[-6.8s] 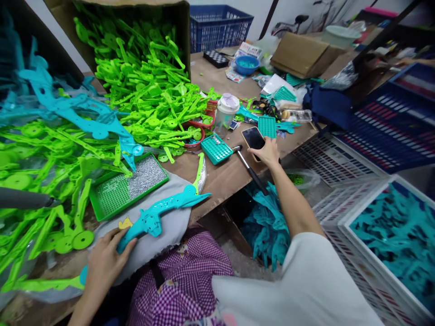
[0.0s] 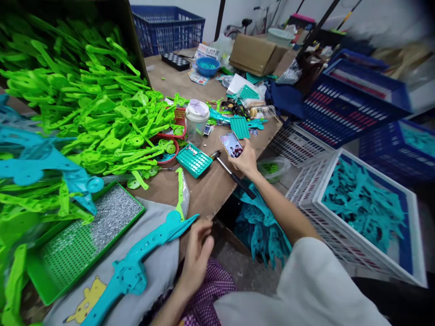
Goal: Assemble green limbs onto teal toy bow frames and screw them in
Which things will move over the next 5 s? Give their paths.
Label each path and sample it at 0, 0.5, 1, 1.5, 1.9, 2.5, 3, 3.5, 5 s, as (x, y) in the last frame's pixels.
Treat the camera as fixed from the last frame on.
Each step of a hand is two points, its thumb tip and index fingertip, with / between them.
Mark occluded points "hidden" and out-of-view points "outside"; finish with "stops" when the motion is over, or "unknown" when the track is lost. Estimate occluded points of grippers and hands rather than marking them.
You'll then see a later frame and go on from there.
smartphone in an orange case: (232, 147) (208, 174) (212, 178) stops
left hand: (211, 239)/(212, 227) (200, 177)/(210, 171) (199, 178)/(206, 172) stops
right hand: (230, 158)/(243, 140) (207, 186)/(215, 164) (220, 180)/(218, 171) (213, 156)/(213, 161) (212, 158)/(213, 161) (210, 158)/(212, 160) (212, 158)/(213, 160) (212, 158)/(215, 160) (212, 166)/(211, 159)

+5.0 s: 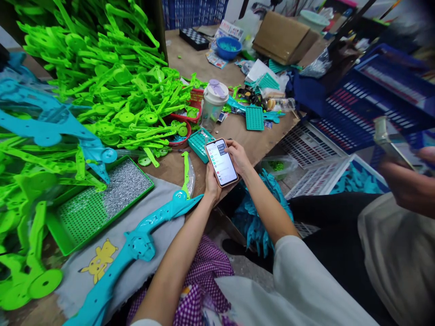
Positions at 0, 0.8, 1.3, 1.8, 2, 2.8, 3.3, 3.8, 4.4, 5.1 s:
right hand: (224, 150)/(223, 143) (221, 151)/(222, 143) (234, 152)/(231, 151) (232, 181)/(230, 163) (232, 180)/(230, 163) (230, 180)/(229, 163) (231, 173)/(232, 160) (226, 143)/(223, 144) (229, 171)/(227, 150) (227, 141)/(225, 145)

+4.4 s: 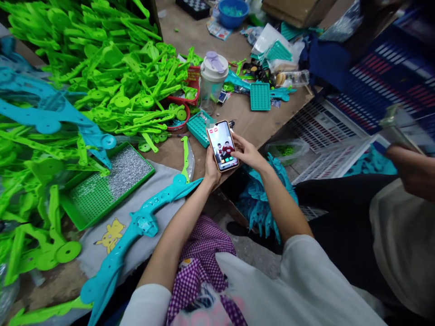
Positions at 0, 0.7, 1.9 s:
right hand: (228, 155)/(226, 132) (226, 123)/(224, 127) (228, 120)/(226, 128)

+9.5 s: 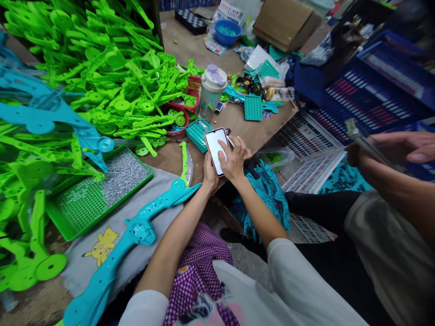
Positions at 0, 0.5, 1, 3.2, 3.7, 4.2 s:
right hand: (220, 152)/(218, 142) (216, 146)/(213, 137) (218, 146)/(215, 137) (220, 149)/(217, 139) (228, 166)/(223, 159) (231, 170)/(241, 154)

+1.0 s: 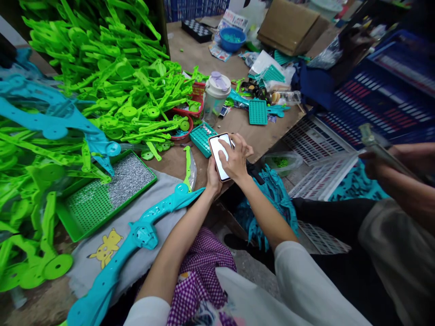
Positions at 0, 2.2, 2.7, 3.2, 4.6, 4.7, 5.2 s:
right hand: (221, 151)/(219, 141) (224, 153)/(221, 143) (232, 171)/(227, 163) (236, 174)/(245, 158) (235, 172)/(242, 157) (236, 170)/(244, 156) (230, 138)/(227, 141)

